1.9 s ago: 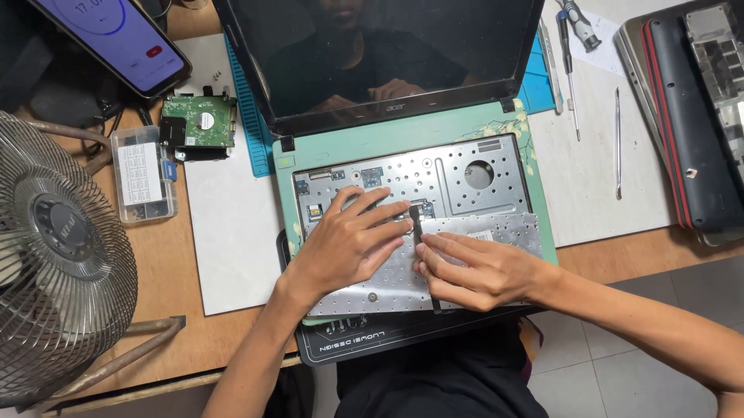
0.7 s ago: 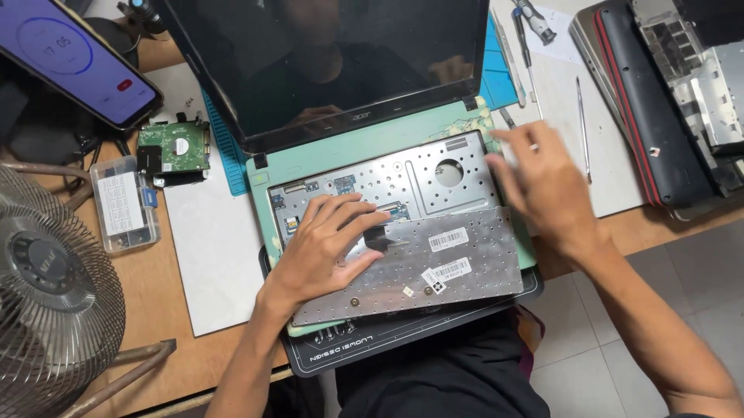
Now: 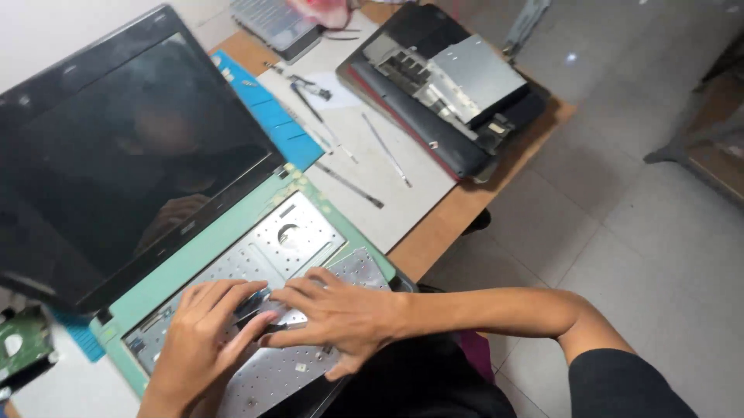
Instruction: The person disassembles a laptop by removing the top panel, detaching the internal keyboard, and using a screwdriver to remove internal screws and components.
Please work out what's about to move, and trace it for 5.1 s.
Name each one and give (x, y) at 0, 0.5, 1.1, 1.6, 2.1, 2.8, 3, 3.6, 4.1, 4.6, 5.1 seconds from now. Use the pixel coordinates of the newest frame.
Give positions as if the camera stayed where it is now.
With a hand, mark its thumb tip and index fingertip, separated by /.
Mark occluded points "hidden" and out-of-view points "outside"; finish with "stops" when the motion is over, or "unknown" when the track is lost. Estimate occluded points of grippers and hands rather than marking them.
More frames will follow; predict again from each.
laptop keyboard with silver metal back: (296, 343) (406, 132) (496, 21) (490, 17) (483, 3) outside (338, 14) stops
black screwdriver with blue cap: (320, 118) (320, 118) (320, 118) (320, 118) (320, 118) (320, 118) (320, 118) (320, 118) (320, 118) (320, 118) (307, 59)
left hand: (270, 320)/(267, 290) (371, 129)/(380, 114) (457, 53)/(449, 33) (458, 53)/(448, 32) (453, 55)/(440, 32) (430, 57)/(419, 33) (428, 61)/(414, 35) (167, 197)/(172, 183) (179, 236)/(179, 228) (186, 239)/(178, 223) (190, 240)/(180, 223)
right hand: (329, 376)/(268, 337) (396, 199)/(377, 129) (448, 99)/(464, 43) (444, 88)/(462, 38) (451, 70)/(464, 23) (427, 80)/(445, 24) (424, 77)/(443, 19) (254, 142)/(252, 140) (270, 103)/(281, 111) (331, 81)/(322, 67) (307, 66)/(310, 60)

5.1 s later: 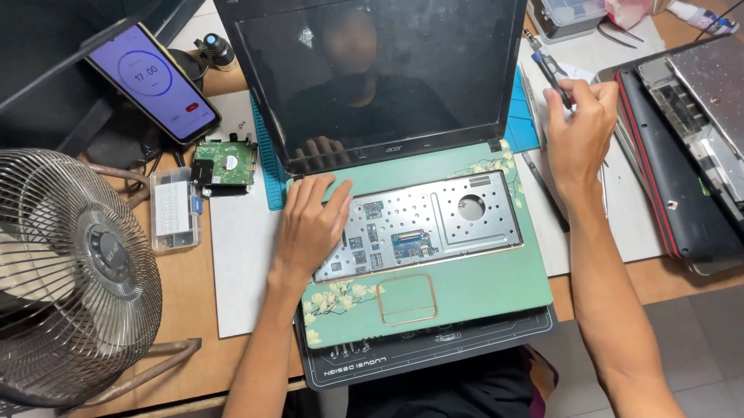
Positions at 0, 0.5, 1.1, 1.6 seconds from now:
black screwdriver with blue cap: (556, 84) (533, 103) (506, 160) (432, 243)
left hand: (347, 200)/(349, 182) (347, 201)/(347, 181) (353, 201)/(355, 182) (391, 234)/(405, 231)
right hand: (551, 91)/(558, 86) (550, 103)/(540, 86) (505, 161)/(538, 146) (436, 247)/(468, 247)

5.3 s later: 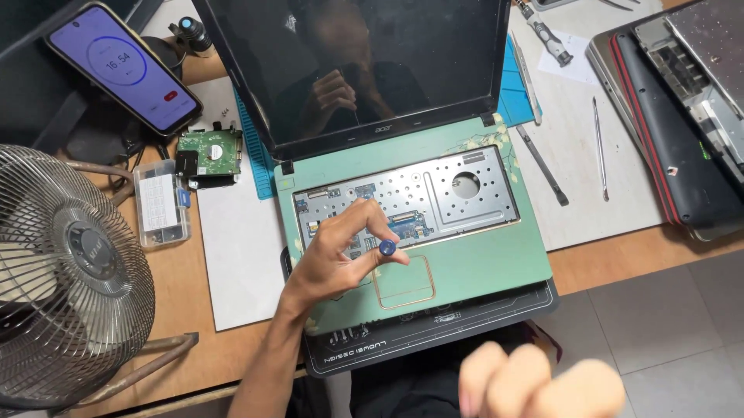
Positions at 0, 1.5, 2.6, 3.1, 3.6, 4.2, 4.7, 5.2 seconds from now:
black screwdriver with blue cap: (385, 248) (389, 236) (384, 234) (383, 231) (388, 228) (396, 220) (413, 202) (431, 203)
left hand: (402, 258)/(391, 247) (404, 244)/(397, 227) (381, 238)/(384, 236) (390, 244)/(390, 242) (391, 244)/(392, 242) (394, 246)/(393, 236) (389, 223)/(381, 224) (377, 212)/(377, 209)

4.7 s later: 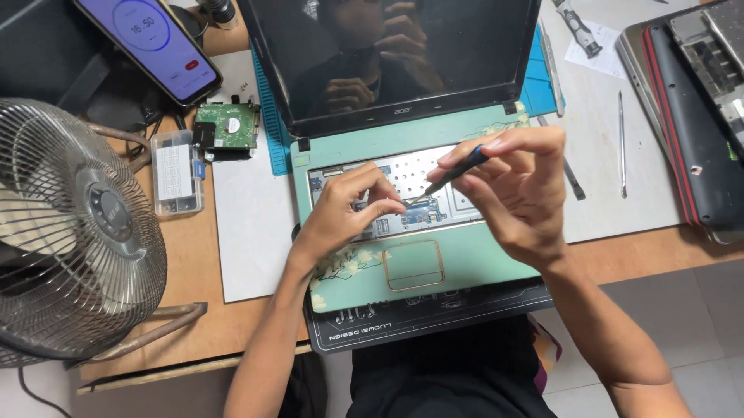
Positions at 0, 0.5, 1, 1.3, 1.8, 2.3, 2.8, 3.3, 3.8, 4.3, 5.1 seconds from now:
black screwdriver with blue cap: (444, 180) (456, 186) (585, 133) (600, 104) (600, 85) (574, 98) (542, 113) stops
metal tweezers: (551, 70) (551, 70) (551, 70) (551, 70) (551, 70) (550, 70) (596, 55) (332, 189) (348, 203) stops
left hand: (406, 207)/(398, 208) (394, 195)/(394, 192) (415, 180)/(415, 132) (478, 173)/(487, 146) (559, 137)/(561, 112) (436, 151)/(444, 134) (306, 220)/(300, 221) (307, 229)/(308, 227) (305, 224)/(304, 223) stops
right hand: (462, 180)/(493, 150) (463, 199)/(463, 178) (559, 137)/(562, 129) (592, 122)/(597, 117) (586, 106)/(592, 99) (561, 86)/(555, 72) (579, 91)/(589, 84) (351, 195)/(345, 185) (354, 207)/(352, 205) stops

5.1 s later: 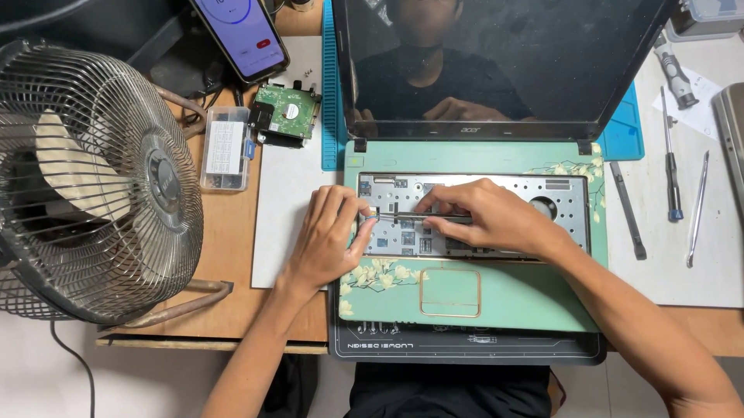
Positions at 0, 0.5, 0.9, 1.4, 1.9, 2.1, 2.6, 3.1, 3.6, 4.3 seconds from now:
left hand: (369, 220)/(366, 220) (368, 218)/(368, 214) (367, 218)/(367, 214) (367, 218)/(367, 215) (367, 217)/(367, 218) (366, 215)/(366, 218) (369, 214)/(365, 212) (367, 221)/(365, 182) stops

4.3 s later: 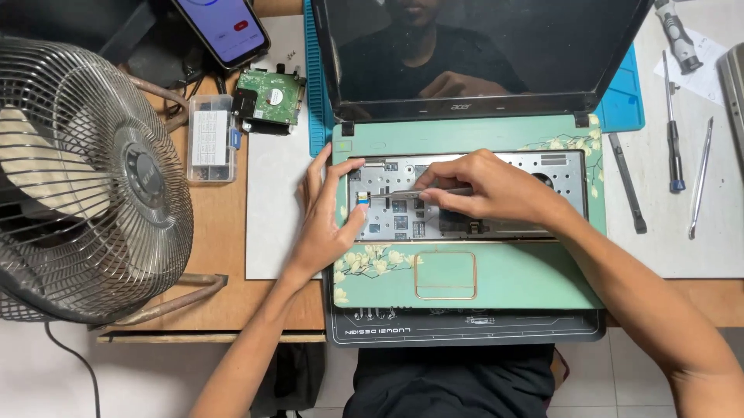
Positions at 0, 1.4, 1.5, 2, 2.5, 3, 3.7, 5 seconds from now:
metal tweezers: (414, 194) (642, 186) (600, 230) (538, 240) (534, 238) (535, 236) (548, 237) (676, 123)
left hand: (361, 211)/(362, 166) (468, 229)/(470, 221) (475, 224)/(471, 224) (471, 222)/(470, 227) (463, 234)/(478, 222) (464, 237)/(478, 226) (465, 234)/(483, 231) (418, 177)/(426, 159)
right hand: (425, 193)/(422, 197) (627, 195)/(624, 183) (585, 234)/(581, 223) (543, 244)/(543, 245) (542, 241)/(543, 242) (537, 236)/(536, 239) (563, 249)/(556, 238) (616, 150)/(626, 137)

